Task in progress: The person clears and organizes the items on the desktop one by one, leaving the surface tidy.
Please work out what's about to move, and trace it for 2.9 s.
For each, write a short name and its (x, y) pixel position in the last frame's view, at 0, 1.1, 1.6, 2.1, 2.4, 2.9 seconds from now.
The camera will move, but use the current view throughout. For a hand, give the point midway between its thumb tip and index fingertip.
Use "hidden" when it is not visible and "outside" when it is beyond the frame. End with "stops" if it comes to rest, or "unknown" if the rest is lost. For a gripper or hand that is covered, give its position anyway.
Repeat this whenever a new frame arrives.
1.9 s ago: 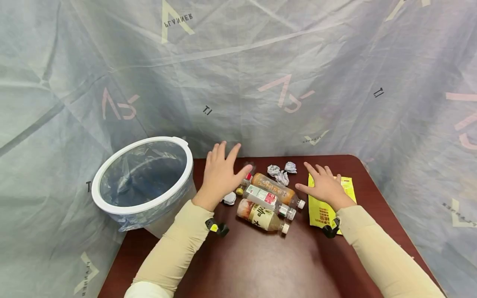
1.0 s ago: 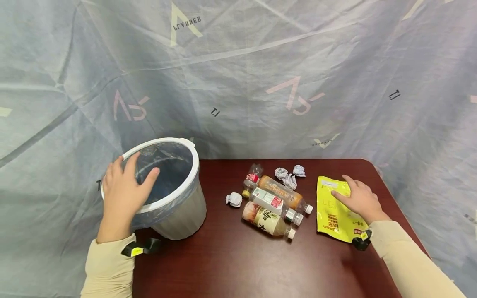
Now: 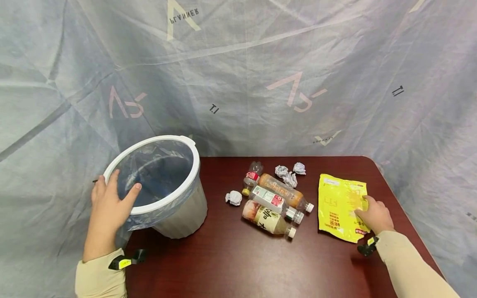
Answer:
white trash bin with plastic liner: (158, 186) (183, 182) (186, 183) (186, 184) (185, 185) hidden
yellow snack bag: (343, 208) (346, 194) (346, 171) (339, 150) (335, 138) (312, 119)
left hand: (126, 177) (155, 170) (155, 168) (144, 168) (145, 169) unknown
right hand: (362, 205) (366, 190) (369, 166) (363, 141) (359, 127) (338, 108)

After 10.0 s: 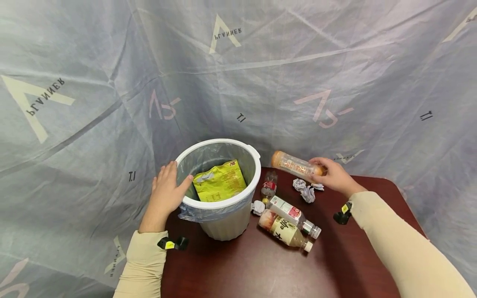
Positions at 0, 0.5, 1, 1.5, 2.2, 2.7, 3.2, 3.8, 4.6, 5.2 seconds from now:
orange-label plastic bottle: (300, 167) (292, 149) (276, 137) (250, 138) (225, 154) (219, 166) (218, 176) (225, 188) (235, 190) hidden
right hand: (310, 169) (303, 151) (287, 138) (261, 139) (234, 152) (227, 165) (224, 177) (227, 185) (220, 180) (274, 125)

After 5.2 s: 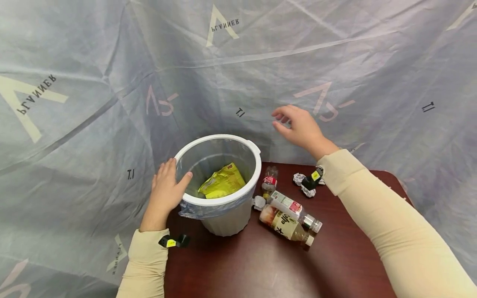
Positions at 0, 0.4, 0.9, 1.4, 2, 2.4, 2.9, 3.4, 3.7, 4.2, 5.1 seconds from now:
small red-label bottle with yellow cap: (270, 180) (270, 180) (270, 180) (270, 180) (270, 180) (272, 175) (274, 164) (280, 158) (284, 152) (286, 146) (267, 132)
right hand: (273, 120) (284, 133) (277, 151) (272, 170) (270, 177) (272, 170) (274, 159) (281, 151) (285, 144) (287, 137) (268, 121)

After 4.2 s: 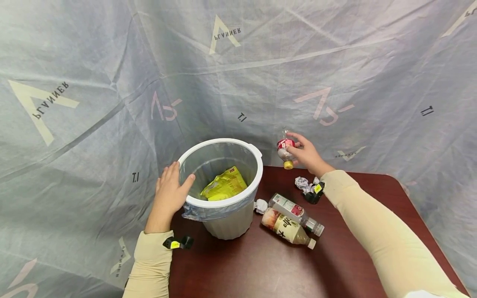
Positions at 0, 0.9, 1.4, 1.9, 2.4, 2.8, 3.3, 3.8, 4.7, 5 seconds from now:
small red-label bottle with yellow cap: (286, 149) (267, 135) (248, 135) (232, 144) (225, 191) stops
right hand: (288, 140) (268, 125) (247, 126) (230, 136) (242, 128) (270, 124) (291, 141) (298, 164) (295, 203) (294, 208)

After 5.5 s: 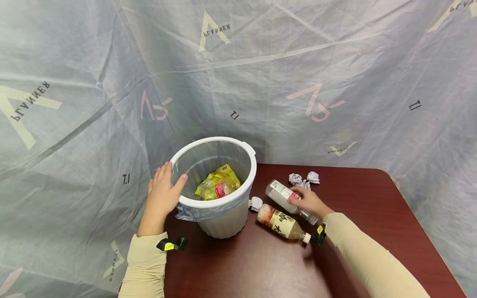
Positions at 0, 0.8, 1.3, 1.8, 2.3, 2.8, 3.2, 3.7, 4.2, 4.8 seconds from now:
clear square bottle with white and red label: (290, 201) (291, 169) (282, 148) (265, 139) (242, 142) (225, 154) (221, 173) (212, 193) stops
right hand: (290, 196) (291, 163) (283, 142) (265, 132) (241, 136) (222, 147) (216, 148) (243, 130) (275, 150) (280, 189)

